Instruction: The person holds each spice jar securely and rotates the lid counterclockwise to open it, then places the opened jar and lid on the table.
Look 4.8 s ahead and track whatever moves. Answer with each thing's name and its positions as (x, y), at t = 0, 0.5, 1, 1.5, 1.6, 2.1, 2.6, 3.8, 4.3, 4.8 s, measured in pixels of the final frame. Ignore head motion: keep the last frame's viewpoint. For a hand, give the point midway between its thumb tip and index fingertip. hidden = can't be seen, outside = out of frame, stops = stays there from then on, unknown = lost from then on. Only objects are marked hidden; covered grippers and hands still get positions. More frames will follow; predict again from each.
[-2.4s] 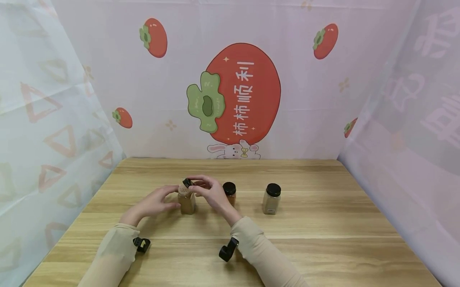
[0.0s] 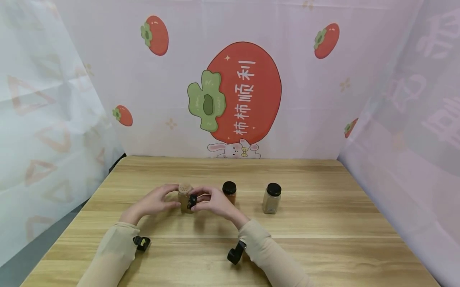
black spice jar lid: (192, 201) (190, 210) (188, 217) (186, 221) (186, 222) (184, 224) (183, 226) (183, 228) stops
right hand: (189, 203) (189, 212) (186, 219) (185, 224) (185, 224) (183, 226) (182, 228) stops

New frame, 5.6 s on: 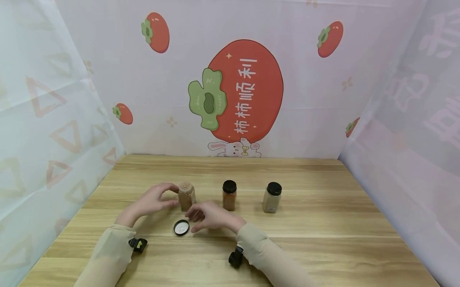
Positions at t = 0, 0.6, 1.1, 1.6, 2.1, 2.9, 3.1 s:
left hand: (178, 198) (176, 205) (181, 210) (192, 214) (205, 209) (218, 198) (221, 196)
right hand: (187, 226) (200, 223) (210, 220) (222, 218) (233, 213) (238, 196) (237, 193)

